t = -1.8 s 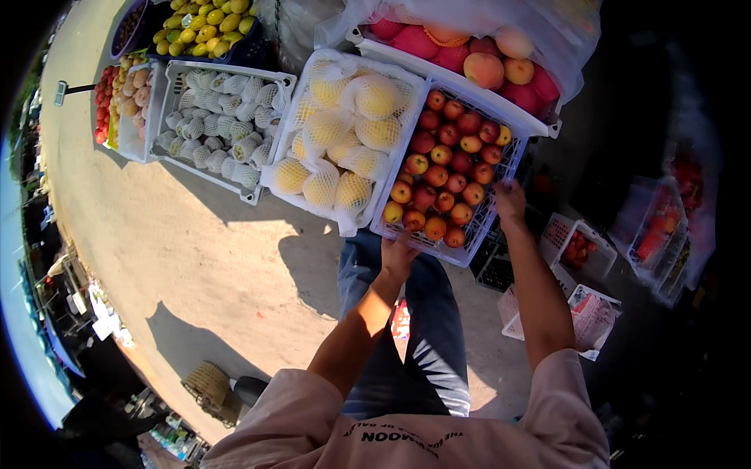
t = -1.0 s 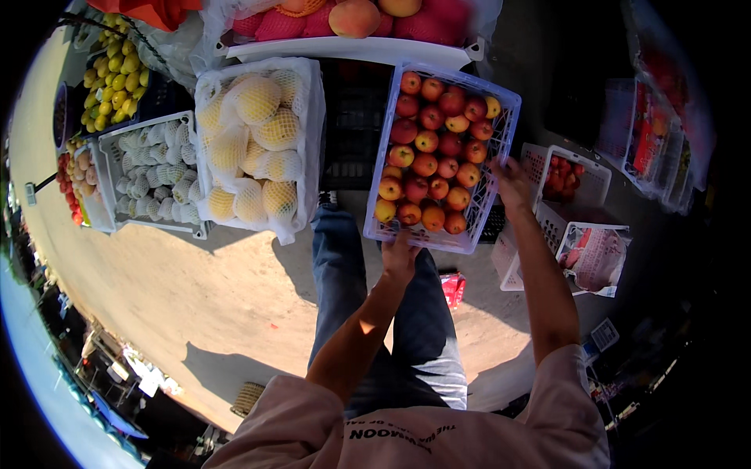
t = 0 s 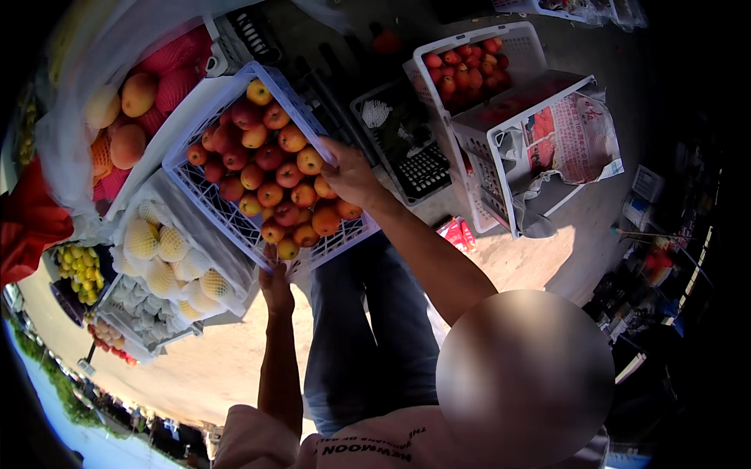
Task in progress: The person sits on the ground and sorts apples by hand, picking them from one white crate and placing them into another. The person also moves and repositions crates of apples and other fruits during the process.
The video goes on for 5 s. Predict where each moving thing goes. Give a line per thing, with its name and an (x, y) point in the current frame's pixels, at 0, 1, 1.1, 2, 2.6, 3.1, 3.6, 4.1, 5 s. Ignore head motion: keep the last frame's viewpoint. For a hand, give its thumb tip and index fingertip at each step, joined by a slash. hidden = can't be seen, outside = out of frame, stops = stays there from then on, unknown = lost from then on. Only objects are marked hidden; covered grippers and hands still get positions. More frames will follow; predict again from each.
purple crate of red apples: (272, 171) (272, 169) (272, 170) (271, 175) (268, 177) (280, 182) (282, 159) (282, 171) (282, 171)
large black slatted crate: (331, 123) (331, 123) (331, 123) (331, 123) (345, 135) (288, 166) (247, 191) (224, 188) (224, 188)
left hand: (284, 264)/(273, 241) (283, 261)/(273, 246) (282, 262)/(271, 247) (259, 244)/(252, 237) (254, 236)/(245, 225) (263, 244)/(257, 230) (265, 227)/(259, 214) (262, 297)/(267, 288) (220, 285)/(218, 279)
right hand: (322, 165)/(315, 139) (402, 191)/(410, 173) (405, 194)/(409, 175) (381, 167)/(377, 157) (318, 97)/(305, 80) (324, 98)/(325, 87) (326, 75)/(325, 62) (314, 122)/(305, 111) (198, 170)/(199, 170)

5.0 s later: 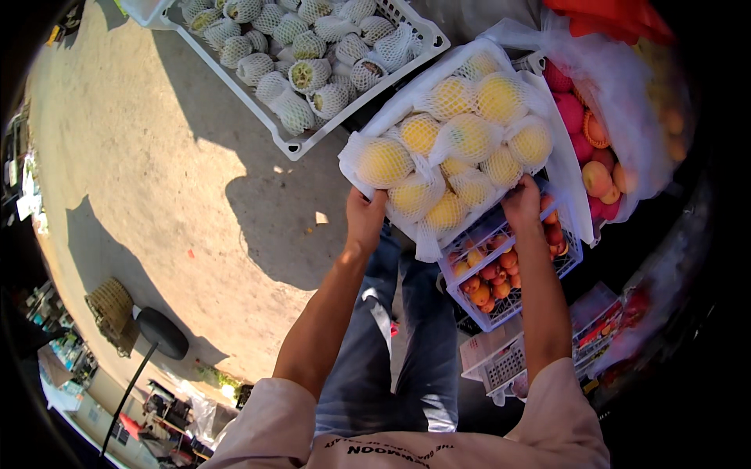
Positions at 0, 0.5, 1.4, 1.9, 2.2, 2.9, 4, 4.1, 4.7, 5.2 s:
white tray of net-wrapped yellow fruit: (448, 145) (428, 135) (440, 135) (445, 140) (450, 153) stops
left hand: (386, 187)/(385, 177) (354, 181)/(356, 171) (368, 185)/(359, 172) (356, 199)/(349, 187) (333, 247)/(322, 232) (259, 328)/(258, 315) (172, 165)/(182, 154) (170, 170)/(180, 157) (165, 159)/(172, 144) (175, 164)/(188, 155)
right hand: (518, 175)/(512, 170) (495, 182)/(499, 164) (497, 176)/(494, 166) (480, 194)/(475, 188) (464, 220)/(465, 210) (451, 353)/(457, 344) (362, 370)/(366, 361) (363, 369)/(367, 360) (374, 340)/(375, 330) (388, 330)/(394, 320)

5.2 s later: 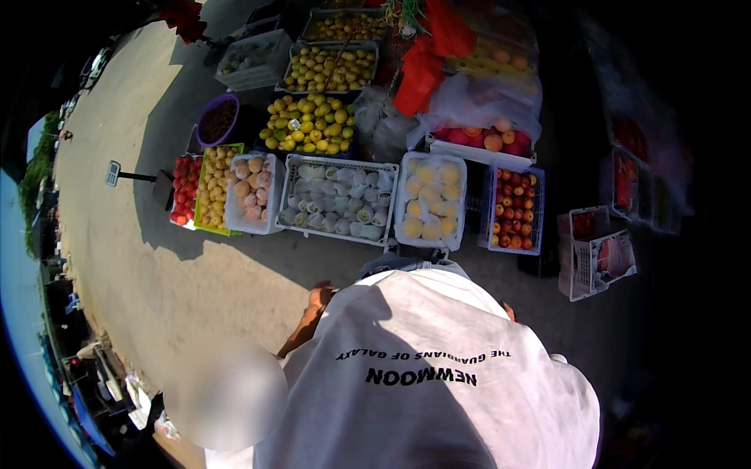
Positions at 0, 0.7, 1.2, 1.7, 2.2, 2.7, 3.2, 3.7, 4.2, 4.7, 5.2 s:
white tray of net-wrapped yellow fruit: (431, 200) (431, 200) (431, 200) (431, 200) (431, 200) (431, 200) (431, 200) (431, 200) (431, 200) (418, 196) (411, 199)
left hand: (322, 291)/(325, 286) (322, 300)/(324, 295) (319, 293)/(321, 288) (318, 288)/(318, 282) (320, 290)/(319, 282) (322, 293)/(321, 284) (332, 287)/(331, 282) (365, 274)/(365, 271) (414, 255)/(412, 253) (413, 250)/(409, 247) (401, 252)/(403, 251)
right hand: (489, 305)/(488, 298) (484, 302)/(481, 299) (476, 310)/(474, 309) (471, 313)/(469, 312) (471, 311)/(470, 309) (475, 308)/(475, 305) (484, 314)/(481, 312) (489, 308)/(487, 305) (455, 225)/(455, 224) stops

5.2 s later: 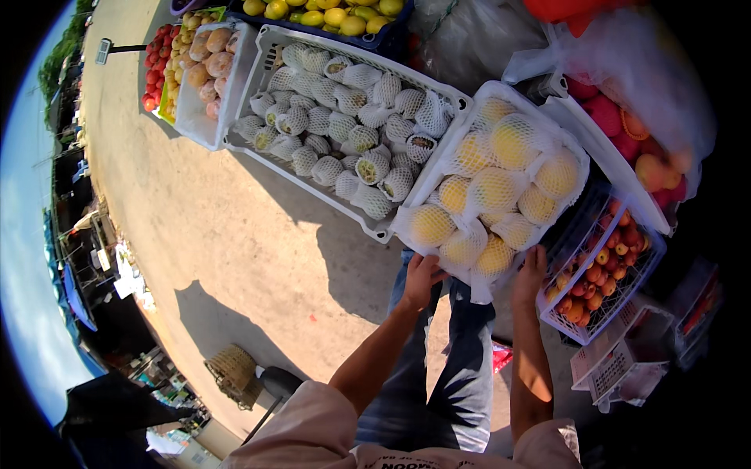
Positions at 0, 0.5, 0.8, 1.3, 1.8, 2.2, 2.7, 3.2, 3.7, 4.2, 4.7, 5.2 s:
white tray of net-wrapped yellow fruit: (493, 188) (503, 192) (509, 200) (500, 199) (494, 193) (489, 190) (479, 185) (472, 175) stops
white crate of net-wrapped green fruit: (345, 127) (333, 122) (327, 120) (346, 119) stops
left hand: (429, 253)/(433, 245) (352, 197)/(347, 190) (357, 198)/(348, 187) (369, 236)/(365, 226) (435, 247)/(432, 236) (430, 251)/(427, 241) (411, 244)/(406, 232) (400, 230)/(406, 222) (401, 230)/(405, 221) (405, 232)/(409, 223) (421, 287)/(420, 282) (543, 316)/(540, 304)
right hand: (531, 248)/(527, 246) (550, 237)/(538, 235) (551, 243)/(540, 240) (543, 246)/(535, 243) (545, 236)/(546, 224) (539, 230)/(543, 214) (531, 293)/(526, 282) (510, 272)/(503, 267) (519, 246)/(513, 250) (510, 275)/(509, 273) (604, 336)/(604, 331) (613, 294)/(613, 286)

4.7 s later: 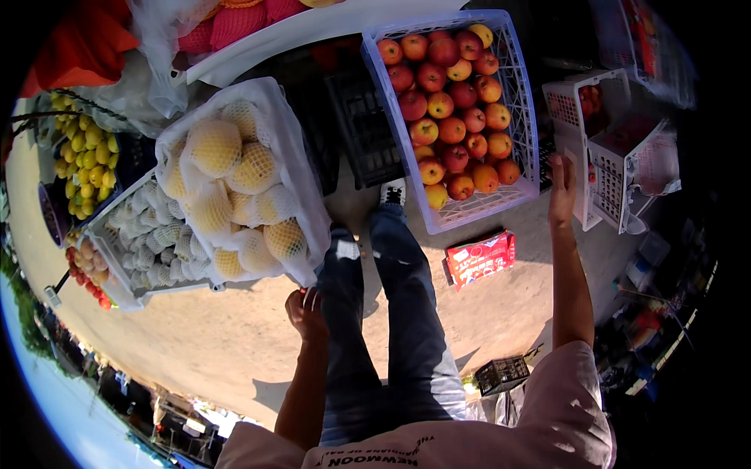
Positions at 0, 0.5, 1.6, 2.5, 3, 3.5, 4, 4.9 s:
purple crate of red apples: (453, 117) (452, 117) (359, 130) (367, 128) (360, 135) (358, 126) stops
white tray of net-wrapped yellow fruit: (239, 185) (239, 185) (239, 185) (229, 171) (229, 181) stops
white crate lined with newspaper: (635, 169) (635, 169) (635, 169) (635, 169) (635, 169) (635, 169) (635, 169) (613, 170)
left hand: (298, 290)/(303, 283) (439, 216)/(429, 204) (362, 230)/(358, 220) (277, 243)/(274, 229) (276, 248)/(270, 242) (315, 284)/(316, 279) (490, 221)/(485, 211) (560, 206)/(551, 211)
right hand: (555, 163)/(553, 156) (514, 112)/(509, 104) (436, 128)/(433, 110) (443, 141)/(436, 125) (440, 139)/(432, 122) (456, 182)/(471, 163) (578, 267)/(577, 263) (628, 211)/(626, 216)

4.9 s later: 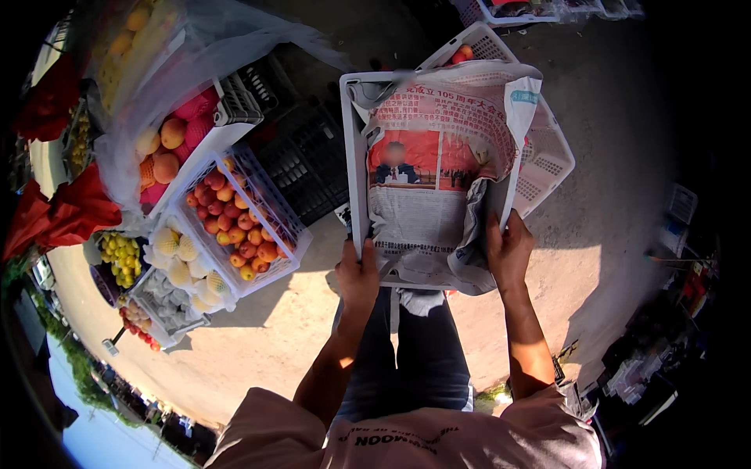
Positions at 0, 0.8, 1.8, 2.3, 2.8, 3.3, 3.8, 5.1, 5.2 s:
white crate lined with newspaper: (434, 178) (302, 163) (313, 162) (300, 160) (301, 167) (304, 161) (295, 162) (298, 175) (293, 178)
large black slatted crate: (305, 162) (305, 162) (305, 162) (305, 162) (305, 162) (305, 162) (305, 162) (332, 126) (329, 125)
black perforated crate with leaves: (421, 171) (421, 171) (421, 171) (416, 157) (420, 161) (476, 175) (456, 165) stops
white crate of small red apples: (507, 106) (507, 106) (507, 106) (507, 106) (490, 130) (537, 128) (512, 119) stops
left hand: (369, 242)/(366, 248) (300, 254)/(282, 248) (305, 240)/(290, 235) (295, 242)/(285, 244) (290, 246)/(282, 247) (292, 243)/(283, 243) (296, 242)/(285, 239) (285, 241)/(273, 244) (282, 246)/(270, 247)
right hand: (494, 214)/(499, 220) (354, 154)/(365, 154) (365, 143)/(358, 149) (393, 175)/(400, 159) (407, 193)/(410, 181) (486, 209)/(487, 205) (383, 156)/(385, 154) (343, 149)/(340, 155) (337, 150)/(334, 158)

